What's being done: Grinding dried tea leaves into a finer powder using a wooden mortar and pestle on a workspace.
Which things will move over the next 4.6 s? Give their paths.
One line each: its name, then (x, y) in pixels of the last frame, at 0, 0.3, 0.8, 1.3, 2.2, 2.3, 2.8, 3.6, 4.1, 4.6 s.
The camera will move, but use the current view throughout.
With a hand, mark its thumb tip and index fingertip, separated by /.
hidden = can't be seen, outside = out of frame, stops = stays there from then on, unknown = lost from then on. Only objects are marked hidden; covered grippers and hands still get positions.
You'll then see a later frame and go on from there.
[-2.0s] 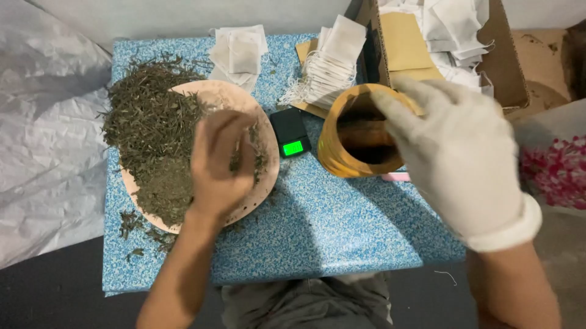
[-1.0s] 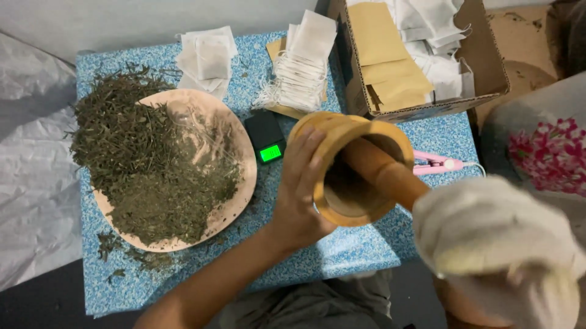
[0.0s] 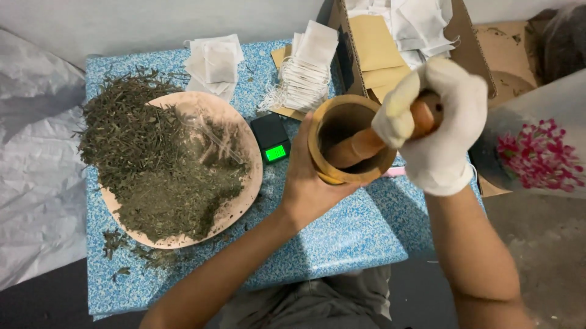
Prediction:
wooden pestle: (377, 139) (370, 145) (367, 129) (365, 125) (375, 113) (382, 108) (376, 109) (400, 114) (374, 110) (367, 118)
left hand: (371, 173)/(314, 120) (368, 178)/(314, 120) (374, 180)/(313, 113) (387, 165)/(356, 112) (369, 171)/(326, 116) (363, 174)/(326, 118) (366, 168)/(317, 112) (378, 167)/(329, 106) (367, 171)/(316, 111) (369, 177)/(317, 114)
right hand: (421, 77)/(396, 117) (387, 137)/(416, 151) (415, 69)/(412, 104) (383, 48)/(379, 80) (375, 81)/(381, 107) (380, 63)/(380, 97) (371, 84)/(368, 105) (428, 64)/(414, 91) (370, 59)/(361, 98) (381, 83)/(371, 128)

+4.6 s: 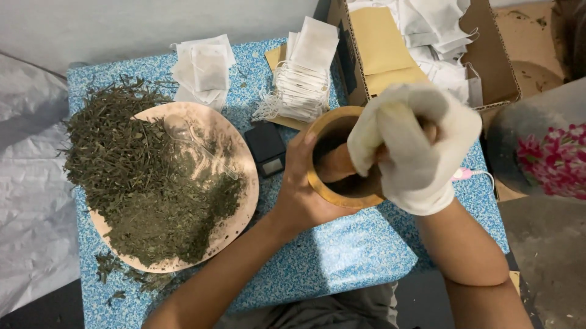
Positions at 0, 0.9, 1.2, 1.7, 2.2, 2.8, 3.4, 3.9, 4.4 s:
wooden pestle: (366, 154) (381, 149) (373, 158) (372, 150) (378, 148) (370, 144) (380, 153) (361, 147) (393, 159)
right hand: (384, 113)/(371, 165) (421, 97)/(403, 152) (389, 127)/(400, 153) (379, 173)/(396, 180) (406, 114)/(400, 150) (387, 112)/(395, 130) (401, 164)/(409, 162) (381, 155)/(399, 160) (421, 191)/(475, 145)

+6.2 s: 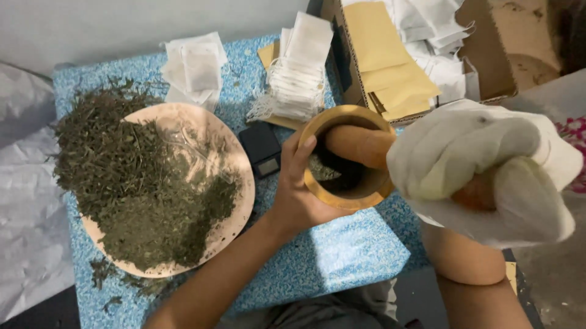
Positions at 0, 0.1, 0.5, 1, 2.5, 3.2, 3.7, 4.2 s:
wooden pestle: (396, 157) (381, 155) (361, 179) (347, 185) (368, 144) (398, 141) (380, 151) (380, 148)
right hand: (456, 218)/(458, 184) (416, 196)/(415, 181) (434, 192)/(416, 190) (395, 183)/(373, 199) (448, 149)/(475, 128) (405, 171)/(438, 128) (429, 109)/(399, 152) (420, 170)/(399, 148)

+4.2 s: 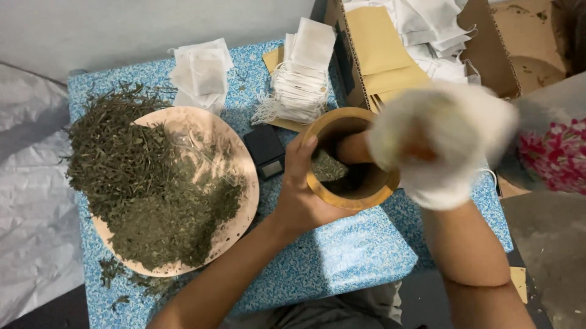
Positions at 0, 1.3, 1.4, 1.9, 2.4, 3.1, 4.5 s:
wooden pestle: (380, 147) (396, 156) (394, 157) (396, 156) (379, 159) (394, 149) (377, 161)
right hand: (420, 168)/(399, 146) (449, 154)/(423, 165) (443, 134)/(410, 164) (470, 173)/(412, 157) (404, 137)/(387, 160) (395, 167)/(436, 141) (390, 184)/(395, 158)

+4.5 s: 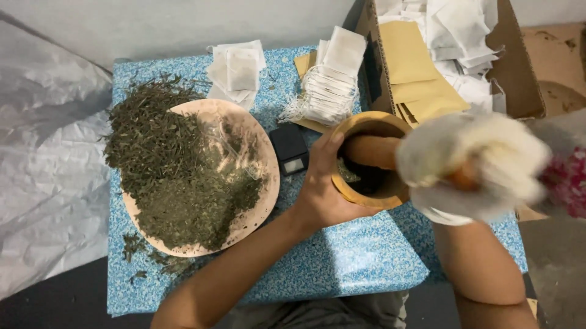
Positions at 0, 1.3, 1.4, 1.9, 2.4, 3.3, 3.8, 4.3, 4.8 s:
wooden pestle: (403, 158) (401, 176) (419, 182) (428, 168) (404, 160) (404, 173) (403, 184) (393, 174) (386, 189)
right hand: (413, 182)/(423, 153) (420, 185)/(422, 186) (452, 198)/(459, 183) (425, 184)/(448, 186) (429, 168)/(416, 175) (460, 203)/(436, 204) (442, 203)/(438, 202) (405, 188)/(439, 187) (400, 184)/(406, 195)

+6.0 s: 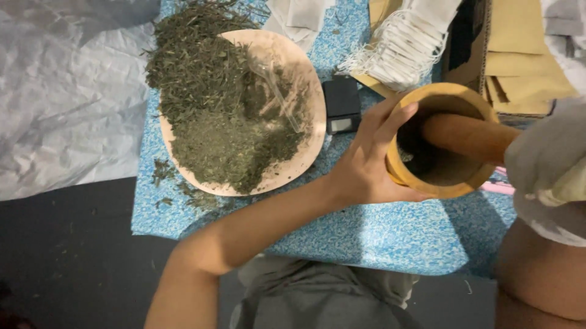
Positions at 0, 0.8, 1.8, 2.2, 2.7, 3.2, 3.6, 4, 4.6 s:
wooden pestle: (508, 148) (534, 147) (510, 155) (451, 168) (491, 150) (467, 155) (505, 157) (530, 145) (490, 154)
left hand: (434, 195)/(411, 109) (442, 194)/(416, 107) (449, 195)/(426, 103) (433, 198)/(412, 113) (439, 199)/(416, 110) (436, 193)/(413, 109) (440, 197)/(418, 106) (440, 197)/(417, 108) (435, 198)/(416, 111)
right hand: (498, 167)/(514, 158) (548, 178)/outside (568, 180)/(535, 181) (487, 198)/(501, 156) (527, 167)/(558, 201) (505, 179)/(506, 188) (569, 184)/(517, 197) outside/(540, 209) (516, 167)/(509, 196)

